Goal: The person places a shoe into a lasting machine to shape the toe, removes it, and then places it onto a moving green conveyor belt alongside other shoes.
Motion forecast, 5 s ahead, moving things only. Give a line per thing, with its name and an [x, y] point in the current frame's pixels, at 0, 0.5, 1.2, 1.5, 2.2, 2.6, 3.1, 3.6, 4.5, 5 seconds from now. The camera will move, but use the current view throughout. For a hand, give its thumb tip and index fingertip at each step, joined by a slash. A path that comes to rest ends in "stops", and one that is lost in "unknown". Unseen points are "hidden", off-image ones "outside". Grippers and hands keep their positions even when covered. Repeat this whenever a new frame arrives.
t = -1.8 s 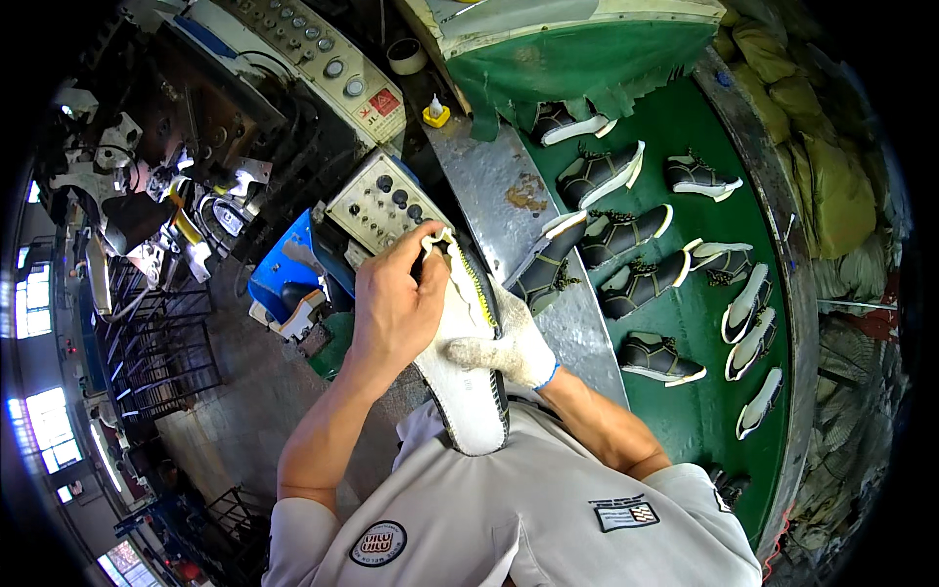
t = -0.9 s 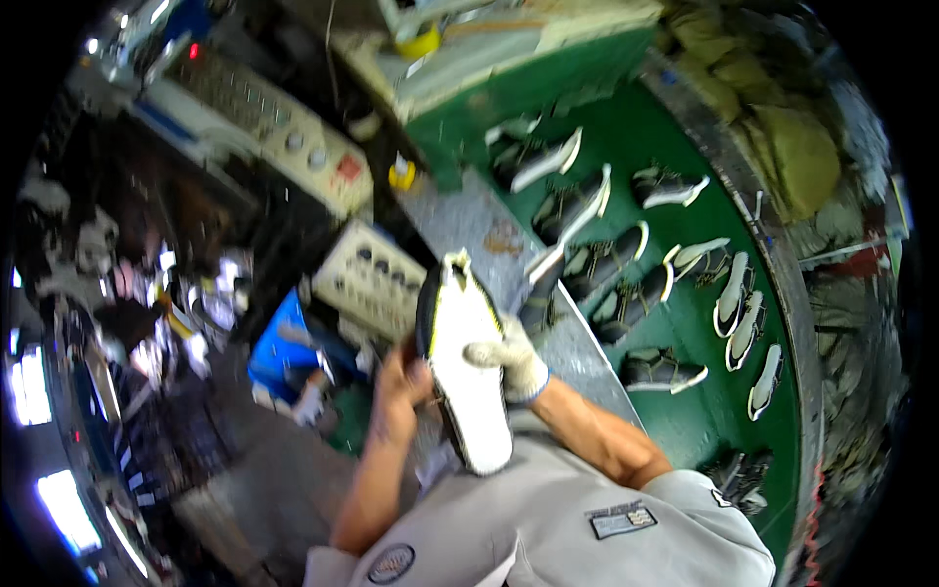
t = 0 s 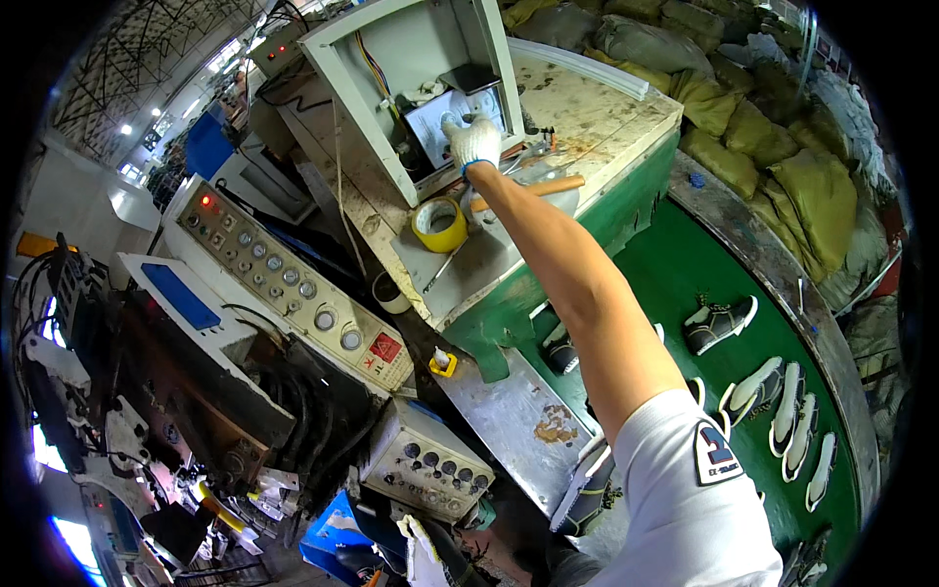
black shoe with white insole: [437, 558] [447, 541] [461, 551] [479, 549] outside outside outside outside outside outside
left hand: [417, 555]/[425, 540] [422, 543]/[426, 533] [430, 560]/[430, 548] [461, 559]/[474, 529] [432, 561]/[433, 572] [389, 568]/[396, 570] [410, 566]/[423, 568] outside outside outside
right hand: [446, 121]/[466, 123] [441, 120]/[456, 120] [495, 214]/[507, 198] [499, 555]/[476, 502] outside/[474, 561] outside/[443, 582] outside outside outside outside

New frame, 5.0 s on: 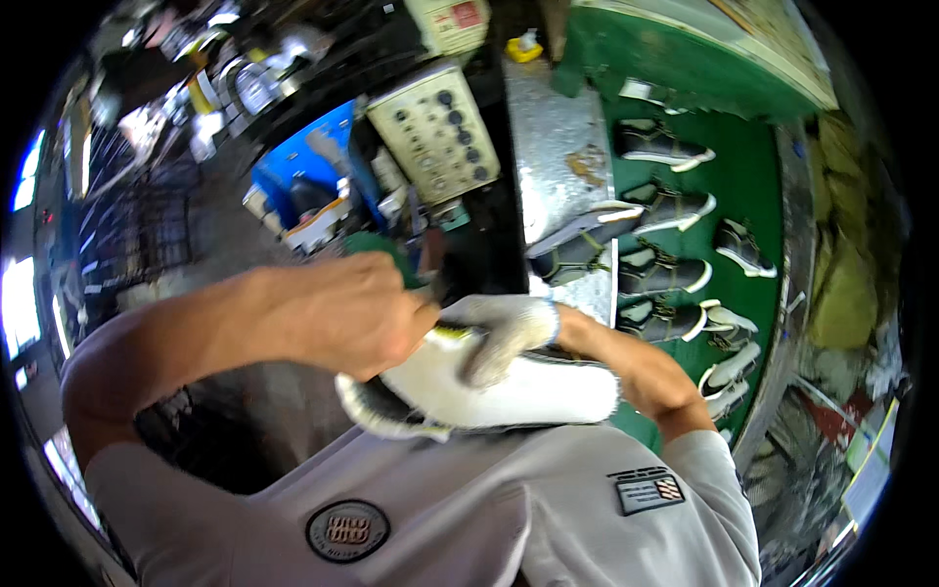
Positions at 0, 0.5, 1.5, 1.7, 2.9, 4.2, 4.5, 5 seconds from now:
black shoe with white insole: [481, 379] [491, 386] [482, 280] [503, 238] [610, 227] stops
black shoe with orange toe stitching: [312, 197] [312, 197] [312, 197] [312, 197] [240, 191] [572, 377] [581, 383] [587, 362]
left hand: [404, 331]/[388, 324] [479, 232]/[450, 225] [318, 154]/[321, 162] [267, 211]/[265, 210] [207, 237]/[221, 178] [633, 361]/[662, 322] [646, 349]/[674, 328] [660, 335]/[660, 331]
right hand: [473, 390]/[423, 353] [519, 402]/[449, 375] [494, 298]/[468, 241] [504, 219]/[507, 202] [274, 226]/[317, 130] [599, 398]/[618, 338] [621, 406]/[647, 365] [631, 393]/[663, 367]

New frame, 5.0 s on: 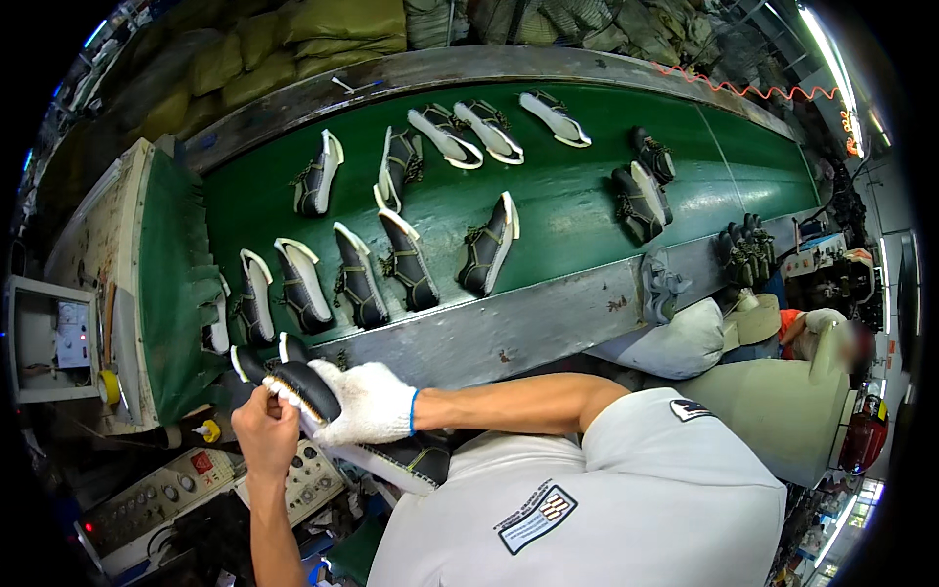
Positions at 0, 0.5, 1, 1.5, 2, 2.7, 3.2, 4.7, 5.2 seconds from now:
black shoe with orange toe stitching: [352, 426] [341, 437] [342, 413] [345, 421] [341, 463] [364, 491] [345, 476] [320, 385] [350, 370]
left hand: [283, 399]/[281, 399] [271, 402]/[273, 391] [275, 378]/[292, 386] [271, 401]/[272, 400] [253, 442]/[254, 438] [300, 481]/[301, 486] [275, 470]/[282, 485] [243, 391]/[254, 393] [312, 351]/[314, 348]
right hand: [321, 429]/[319, 369] [307, 437]/[301, 378] [310, 419]/[294, 359] [311, 436]/[286, 372] [334, 474]/[304, 447] [345, 505]/[339, 497] [327, 498]/[318, 483] [308, 388]/[313, 341] [341, 357]/[343, 312]

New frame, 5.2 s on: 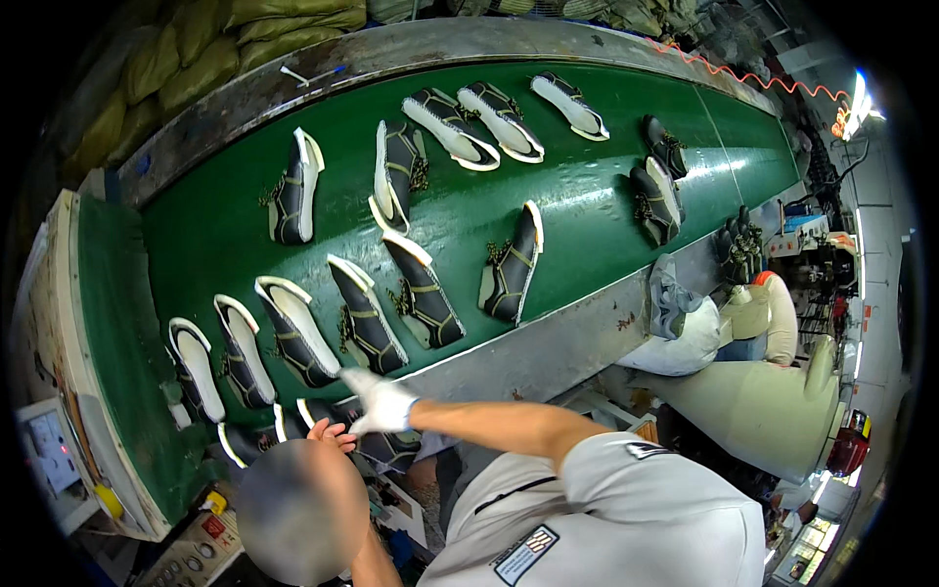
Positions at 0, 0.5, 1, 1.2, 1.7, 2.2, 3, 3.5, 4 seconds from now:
black shoe with white insole: [398, 173] [398, 173] [391, 189] [308, 261] [171, 417] [171, 417] [171, 417] hidden hidden
black shoe with white insole: [450, 129] [438, 121] [469, 131] [451, 143] [191, 362] [200, 337] hidden hidden hidden
black shoe with white insole: [502, 122] [502, 122] [502, 122] [502, 122] [502, 122] [496, 115] [362, 215] [205, 332] hidden
black shoe with white insole: [295, 188] [295, 188] [295, 188] [295, 188] [295, 188] [301, 184] [216, 314] [156, 363] hidden
left hand: [325, 428]/[324, 419] [389, 190]/[348, 185] [395, 181]/[389, 185] [299, 268]/[301, 246] [122, 362]/[116, 358] [303, 195]/[282, 180] [204, 318]/[203, 314] [211, 399]/[209, 396] [399, 384]/[396, 383]
right hand: [357, 424]/[348, 369] [454, 147]/[476, 114] [473, 139]/[472, 111] [466, 160]/[453, 138] [207, 341]/[178, 321] [505, 131]/[521, 102] [389, 229]/[362, 184] [356, 243]/[346, 199] [598, 116]/[609, 96]

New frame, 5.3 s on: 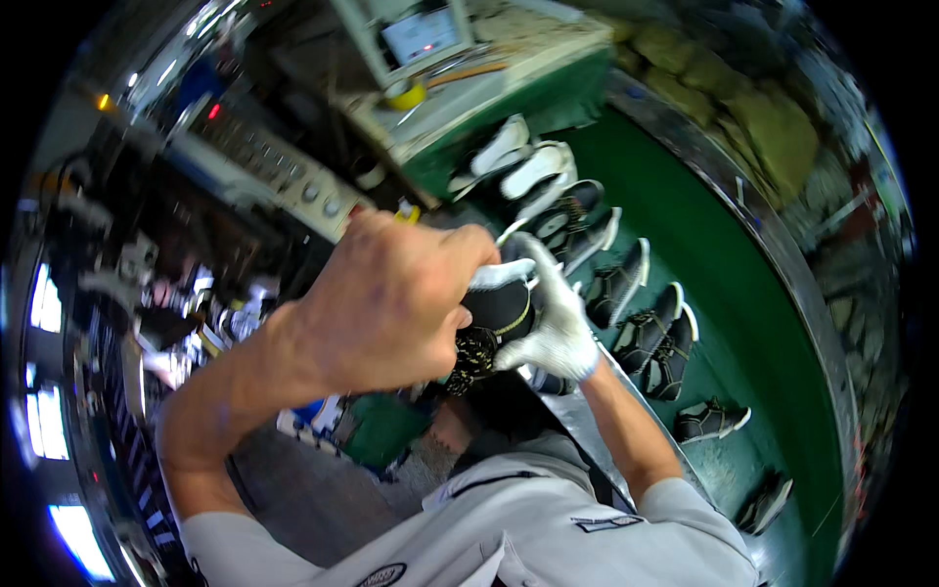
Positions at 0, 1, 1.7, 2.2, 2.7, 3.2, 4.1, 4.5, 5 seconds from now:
black shoe with yellow laces: [489, 316] [261, 401] [249, 370] [243, 364] [248, 366] [244, 367] [250, 367] [253, 374] [253, 374]
left hand: [447, 309]/[477, 268] [255, 383]/[259, 378] [243, 365]/[248, 367] [245, 371]/[243, 368] [266, 384]/[278, 368] [258, 380]/[273, 362] [273, 374]/[281, 358] [365, 416]/[344, 418] [391, 416]/[371, 423]
right hand: [497, 366]/[519, 251] [306, 373]/[311, 379] [277, 342]/[289, 336] [267, 338]/[275, 330] [269, 344]/[279, 347] [267, 341]/[277, 346] [277, 339]/[287, 351] [336, 307]/[333, 310] [352, 335]/[366, 317]

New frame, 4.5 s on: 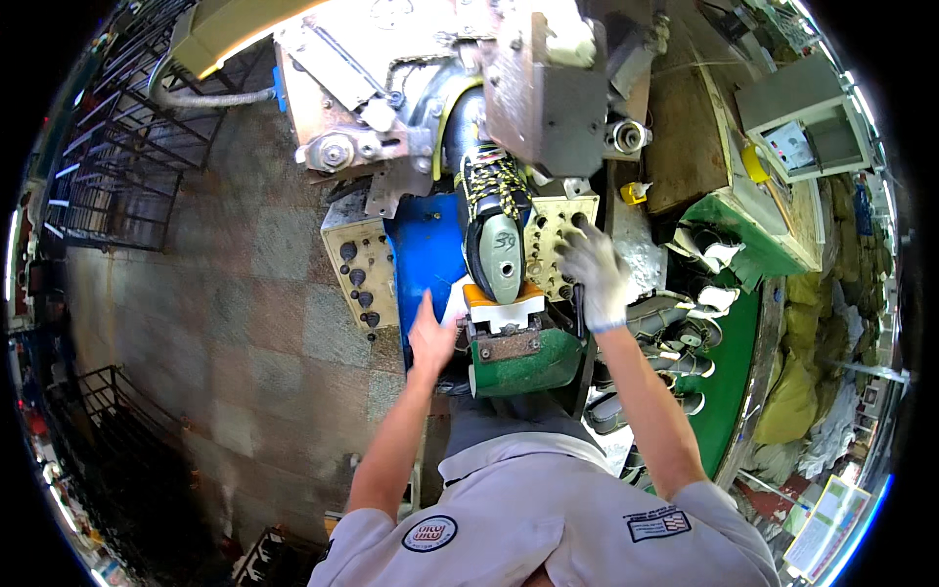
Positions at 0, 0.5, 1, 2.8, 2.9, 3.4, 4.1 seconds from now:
black shoe with orange toe stitching: [455, 308] [461, 307] [461, 334] [610, 407] [620, 409] [684, 438] [639, 565]
left hand: [457, 315]/[423, 290] [475, 334]/[438, 315] [497, 425]/[429, 392] [695, 418]/[691, 402] [700, 422]/[695, 406] [722, 434]/[710, 430] [643, 418]/[632, 412]
right hand: [615, 243]/[582, 223] [617, 294]/[614, 276] [492, 432]/[492, 332] [679, 436]/[675, 395] [687, 433]/[682, 397] [708, 436]/[702, 421] [635, 540]/[629, 558]

